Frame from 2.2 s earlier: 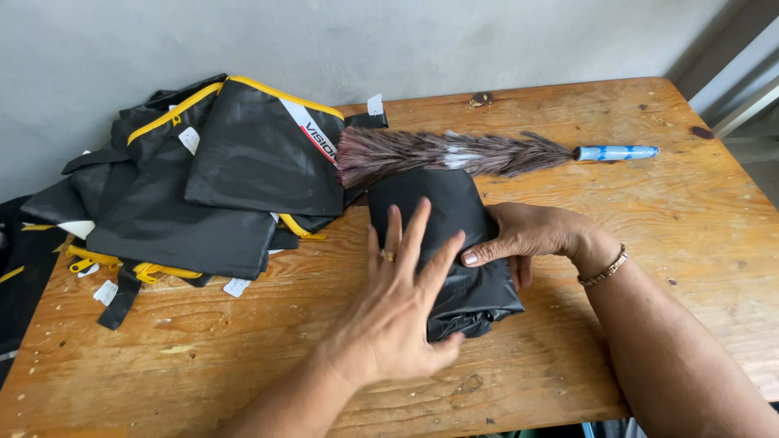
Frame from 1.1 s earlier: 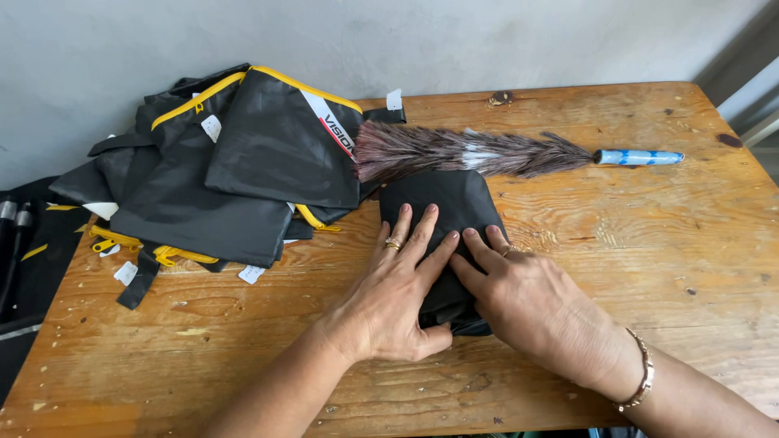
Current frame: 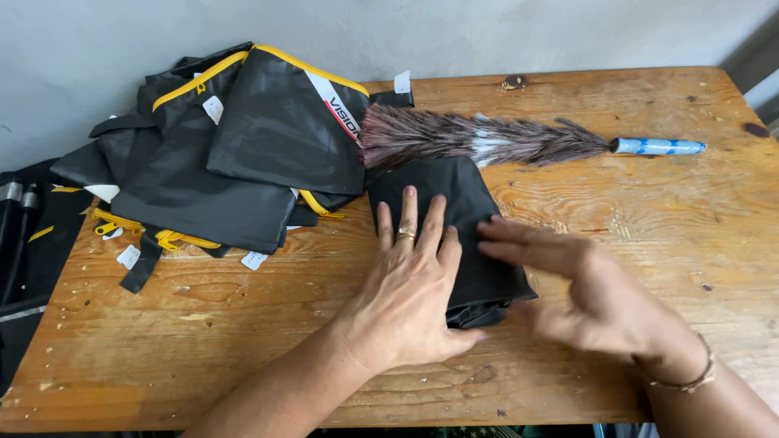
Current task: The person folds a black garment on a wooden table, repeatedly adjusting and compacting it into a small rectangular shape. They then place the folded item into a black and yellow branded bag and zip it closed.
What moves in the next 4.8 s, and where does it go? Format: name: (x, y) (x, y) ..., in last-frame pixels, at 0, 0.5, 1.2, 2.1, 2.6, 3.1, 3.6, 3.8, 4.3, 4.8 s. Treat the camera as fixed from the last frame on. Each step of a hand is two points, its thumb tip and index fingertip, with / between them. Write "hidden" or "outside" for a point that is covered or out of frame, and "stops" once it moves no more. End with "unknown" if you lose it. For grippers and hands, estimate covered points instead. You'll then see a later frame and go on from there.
folded black garment: (448, 241) (441, 242) (416, 242) (408, 247) (415, 253) (437, 263) (454, 265) (464, 256) (486, 244) (498, 271)
left hand: (481, 340)/(452, 228) (459, 329)/(496, 241) (453, 329)/(478, 249) (431, 294)/(453, 276) (434, 328)/(466, 247) (488, 357)/(494, 283) (444, 254)/(345, 190) (467, 267)/(438, 192) (482, 328)/(442, 217) (469, 346)/(463, 250)
right hand: (516, 310)/(480, 247) (489, 335)/(498, 289) (468, 334)/(495, 325) (489, 322)/(496, 320) (505, 253)/(499, 268) (487, 222)/(486, 251) (506, 257)/(497, 210) (527, 268)/(514, 192) (527, 286)/(510, 232) (513, 347)/(572, 228)

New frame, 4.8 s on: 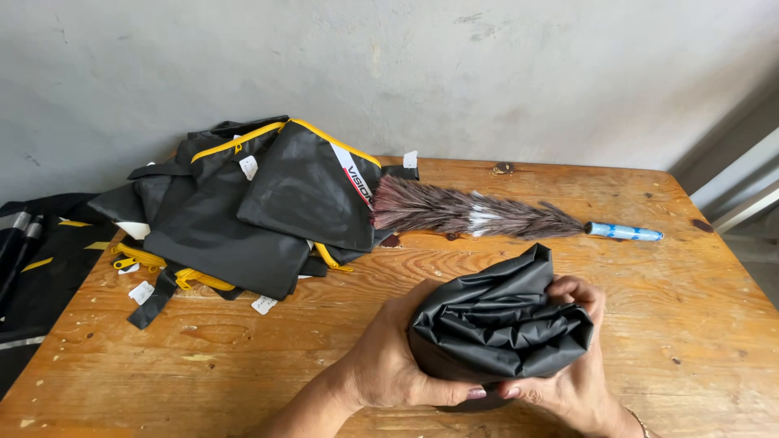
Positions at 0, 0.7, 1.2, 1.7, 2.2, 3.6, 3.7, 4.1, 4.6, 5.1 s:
folded black garment: (499, 322) (515, 318) (507, 328) (522, 402) (461, 376) (456, 377) (456, 376) (456, 377) (449, 377) (446, 380)
left hand: (476, 386)/(470, 301) (524, 379)/(473, 318) (514, 356)/(449, 332) (495, 354)/(422, 276) (407, 315)/(406, 313) (410, 313)/(396, 324) (409, 313)/(395, 324) (410, 313)/(396, 324) (449, 323)/(407, 320) (469, 353)/(403, 333)
right hand: (511, 395)/(559, 292) (516, 375)/(537, 287) (507, 360)/(542, 303) (462, 432)/(446, 325) (420, 389)/(457, 283) (436, 354)/(452, 288) (436, 354)/(452, 288) (436, 354)/(452, 289) (440, 350)/(456, 287) (447, 360)/(465, 285)

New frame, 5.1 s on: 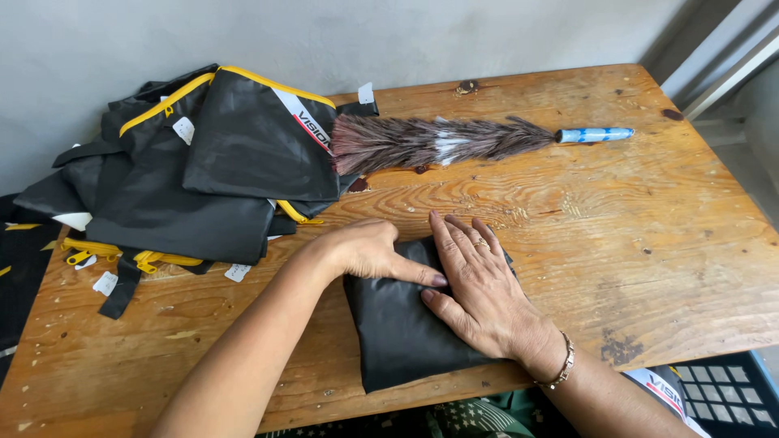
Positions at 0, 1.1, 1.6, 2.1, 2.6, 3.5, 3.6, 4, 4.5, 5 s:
folded black garment: (426, 311) (434, 282) (442, 280) (446, 281) (444, 280) (438, 277) (438, 278) (437, 279) stops
left hand: (444, 283)/(380, 275) (427, 342)/(443, 270) (493, 356)/(473, 227) (490, 362)/(491, 236) (495, 361)/(493, 239) (494, 357)/(464, 233) (495, 356)/(464, 234) (490, 354)/(465, 237) (489, 353)/(465, 238) (480, 350)/(461, 239)
right hand: (424, 293)/(433, 217) (454, 348)/(467, 275) (487, 367)/(477, 280) (517, 248)/(509, 228) (506, 242)/(504, 241) (473, 238)/(486, 249) (475, 241)/(487, 253) (475, 235)/(497, 258) (491, 269)/(516, 292) (489, 258)/(509, 281)

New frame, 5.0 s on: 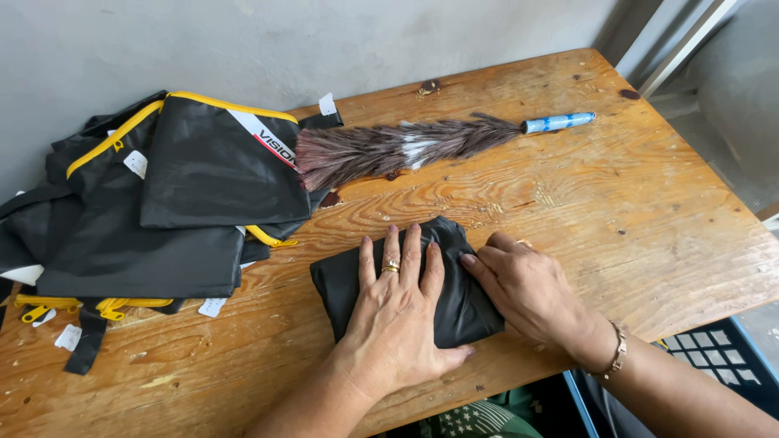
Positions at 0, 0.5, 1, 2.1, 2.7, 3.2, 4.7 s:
folded black garment: (411, 290) (404, 288) (399, 295) (399, 306) (392, 288) (394, 291) (441, 274)
left hand: (469, 354)/(436, 245) (474, 348)/(432, 238) (480, 366)/(423, 243) (303, 229)/(310, 273) (348, 257)/(355, 254) (389, 294)/(331, 233) (449, 315)/(413, 247)
right hand: (467, 261)/(489, 281) (431, 312)/(440, 232) (440, 299)/(440, 235) (446, 295)/(440, 233) (458, 283)/(453, 227) (445, 291)/(449, 226) (450, 296)/(441, 208)

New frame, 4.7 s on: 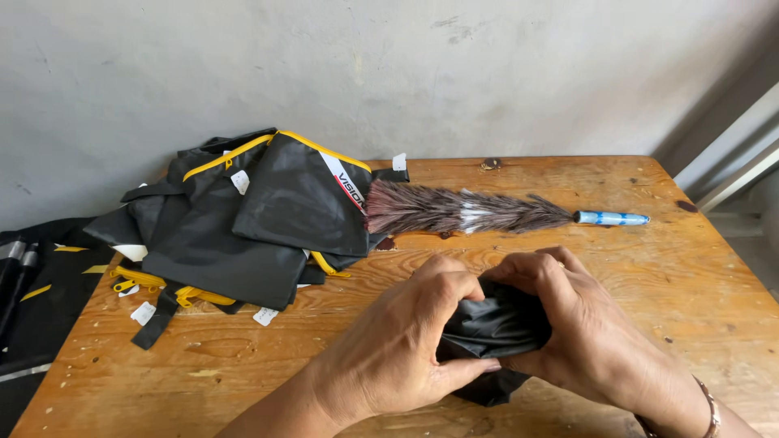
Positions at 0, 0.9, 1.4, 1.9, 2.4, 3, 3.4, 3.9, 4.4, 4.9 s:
folded black garment: (489, 331) (491, 311) (479, 310) (481, 304) (486, 305) (475, 295) (481, 284) (473, 284) (473, 277) (450, 283)
left hand: (493, 370)/(476, 299) (484, 311)/(464, 314) (459, 308)/(453, 309) (491, 355)/(470, 323) (478, 341)/(464, 320) (435, 330)/(441, 235) (458, 301)/(455, 240) (457, 262)/(443, 236) (441, 295)/(455, 241) (431, 283)/(434, 229)
right hand: (490, 357)/(497, 273) (494, 337)/(494, 311) (500, 319)/(487, 324) (494, 332)/(486, 309) (488, 342)/(485, 303) (496, 311)/(507, 278) (501, 283)/(520, 264) (514, 255)/(533, 242) (506, 245)/(518, 240) (458, 309)/(454, 241)

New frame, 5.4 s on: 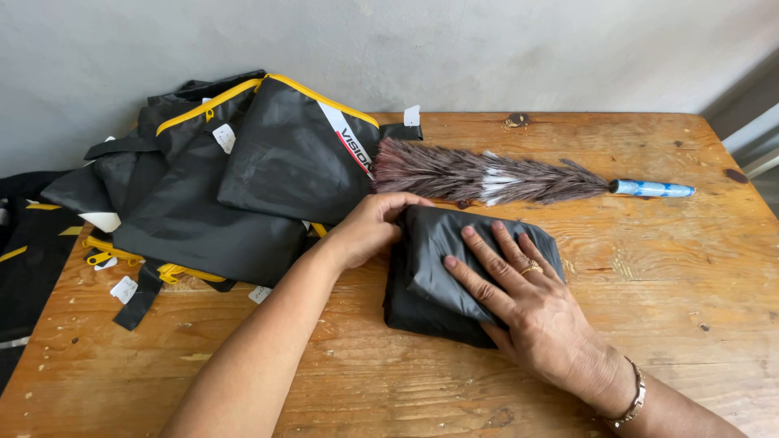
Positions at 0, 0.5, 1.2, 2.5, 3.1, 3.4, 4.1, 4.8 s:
folded black garment: (467, 274) (465, 273) (468, 271) (515, 317) (498, 308) (508, 315) (505, 315) (503, 306)
left hand: (405, 237)/(435, 209) (406, 267)/(434, 208) (388, 239)/(426, 193) (506, 256)/(487, 254) (458, 227)/(441, 225) (535, 288)/(484, 235) (530, 292)/(479, 245) (505, 310)/(491, 234)
right hand: (476, 315)/(451, 261) (480, 319)/(450, 265) (460, 346)/(432, 279) (551, 268)/(529, 230) (498, 250)/(488, 236) (490, 252)/(482, 239) (484, 255)/(475, 242) (479, 304)/(487, 232)

